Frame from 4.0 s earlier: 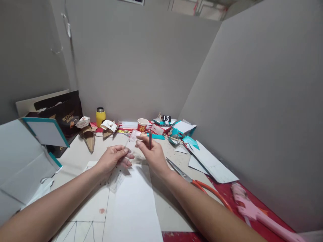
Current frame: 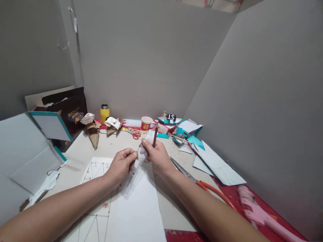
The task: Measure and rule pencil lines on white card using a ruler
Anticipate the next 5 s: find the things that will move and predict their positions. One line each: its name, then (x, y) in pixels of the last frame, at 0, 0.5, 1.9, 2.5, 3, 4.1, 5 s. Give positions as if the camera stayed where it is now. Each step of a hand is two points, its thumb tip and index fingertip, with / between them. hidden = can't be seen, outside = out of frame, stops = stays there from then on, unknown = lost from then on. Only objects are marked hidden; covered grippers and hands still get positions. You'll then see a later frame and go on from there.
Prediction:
clear plastic ruler: (138, 163) (139, 167) (142, 167) (137, 163) (140, 160) (131, 157) (132, 158)
left hand: (137, 150)/(138, 154) (138, 150)/(140, 155) (137, 148)/(138, 156) (139, 152)/(139, 157) (131, 144)/(134, 148) (132, 144)/(134, 148) (136, 148)/(135, 152)
right hand: (142, 138)/(141, 146) (140, 139)/(142, 148) (141, 138)/(141, 146) (141, 138)/(140, 146) (143, 135)/(142, 144) (136, 142)/(137, 146) (135, 145)/(138, 149)

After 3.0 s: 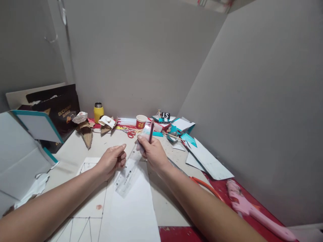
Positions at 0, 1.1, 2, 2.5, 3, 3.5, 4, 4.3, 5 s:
clear plastic ruler: (134, 160) (125, 156) (126, 158) (131, 153) (130, 159) (130, 159) (130, 156) (131, 156) (128, 163)
red pencil: (151, 132) (147, 135) (144, 136) (147, 134) (145, 137) (145, 137) (147, 133) (147, 134) (155, 130)
left hand: (125, 143)/(128, 147) (127, 143)/(129, 147) (130, 147)/(130, 152) (126, 142)/(129, 145) (129, 146)/(129, 152) (128, 146)/(129, 150) (124, 142)/(125, 143) (124, 142)/(125, 144) (131, 148)/(133, 155)
right hand: (137, 134)/(137, 143) (130, 142)/(131, 145) (129, 145)/(133, 149) (131, 142)/(137, 148) (130, 144)/(137, 150) (131, 143)/(137, 149) (132, 141)/(138, 147) (132, 141)/(138, 147) (140, 132)/(139, 139)

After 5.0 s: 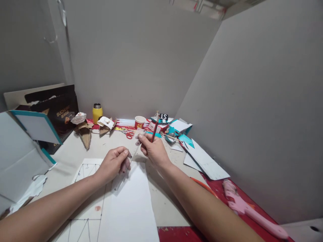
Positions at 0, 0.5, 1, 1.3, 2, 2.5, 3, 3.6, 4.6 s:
clear plastic ruler: (127, 164) (126, 170) (123, 168) (131, 159) (128, 144) (132, 151) (135, 154) (133, 157) (137, 161)
red pencil: (154, 131) (158, 132) (148, 133) (157, 129) (144, 138) (153, 132) (150, 131) (149, 134) (153, 132)
left hand: (130, 149)/(132, 156) (134, 152)/(134, 160) (129, 147)/(132, 155) (126, 143)/(130, 155) (128, 146)/(128, 150) (132, 151)/(132, 156) (136, 155)/(134, 162) (135, 158)/(128, 140) (140, 161)/(134, 143)
right hand: (139, 133)/(138, 140) (140, 133)/(140, 140) (139, 133)/(139, 141) (142, 131)/(144, 139) (127, 146)/(128, 144) (138, 135)/(136, 141) (139, 135)/(136, 143) (134, 140)/(133, 145) (141, 134)/(139, 144)

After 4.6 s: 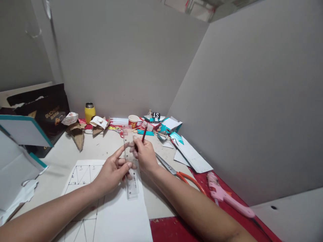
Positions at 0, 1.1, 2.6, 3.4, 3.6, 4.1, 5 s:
clear plastic ruler: (130, 161) (139, 169) (128, 167) (140, 194) (133, 200) (125, 198) (122, 195)
red pencil: (144, 133) (150, 157) (138, 172) (144, 169) (140, 179) (149, 160) (145, 171)
left hand: (132, 161)/(127, 144) (114, 145)/(113, 143) (105, 152)/(103, 157) (131, 165)/(124, 164) (131, 172)/(125, 167) (126, 174)/(124, 169) (132, 186)/(132, 171)
right hand: (133, 135)/(132, 145) (147, 172)/(140, 166) (141, 175)/(131, 165) (133, 179)/(129, 166) (133, 189)/(125, 174) (144, 169)/(141, 169) (144, 182)/(136, 172)

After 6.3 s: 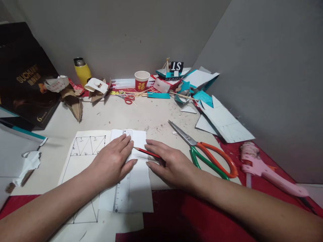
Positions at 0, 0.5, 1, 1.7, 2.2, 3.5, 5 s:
clear plastic ruler: (125, 168) (125, 168) (125, 168) (125, 170) (128, 170) (131, 163) (99, 144)
red pencil: (148, 153) (148, 154) (149, 153) (152, 152) (159, 160) (145, 179) (118, 152)
left hand: (135, 161)/(134, 145) (135, 160)/(133, 144) (133, 158)/(134, 144) (128, 156)/(133, 144) (129, 159)/(134, 145) (110, 128)/(108, 126) (81, 126)/(80, 130)
right hand: (149, 162)/(143, 147) (149, 162)/(143, 148) (149, 161)/(144, 147) (150, 160)/(143, 147) (150, 167)/(144, 156) (147, 192)/(137, 157) (120, 147)/(109, 139)

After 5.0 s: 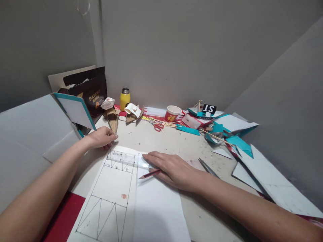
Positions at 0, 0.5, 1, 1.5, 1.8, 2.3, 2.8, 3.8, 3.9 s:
clear plastic ruler: (133, 160) (143, 160) (139, 161) (136, 161) (135, 161) (135, 162) (136, 160) stops
red pencil: (150, 174) (168, 204) (188, 230) (198, 227) (171, 157) (193, 149) (146, 173) (144, 170) (144, 171)
blank white card: (157, 203) (157, 203) (157, 203) (157, 203) (169, 208) (200, 200) (203, 177) stops
left hand: (120, 138)/(116, 141) (125, 142)/(118, 146) (140, 182)/(137, 159) (135, 184)/(132, 161) (134, 184)/(132, 161) (133, 185)/(132, 162) (136, 186)/(135, 162) stops
right hand: (153, 170)/(142, 158) (168, 195)/(158, 172) (184, 212)/(170, 190) (195, 208)/(182, 191) (174, 173)/(170, 156) (195, 154)/(199, 159) (150, 173)/(143, 163) (149, 165)/(143, 160) (149, 165)/(143, 160)

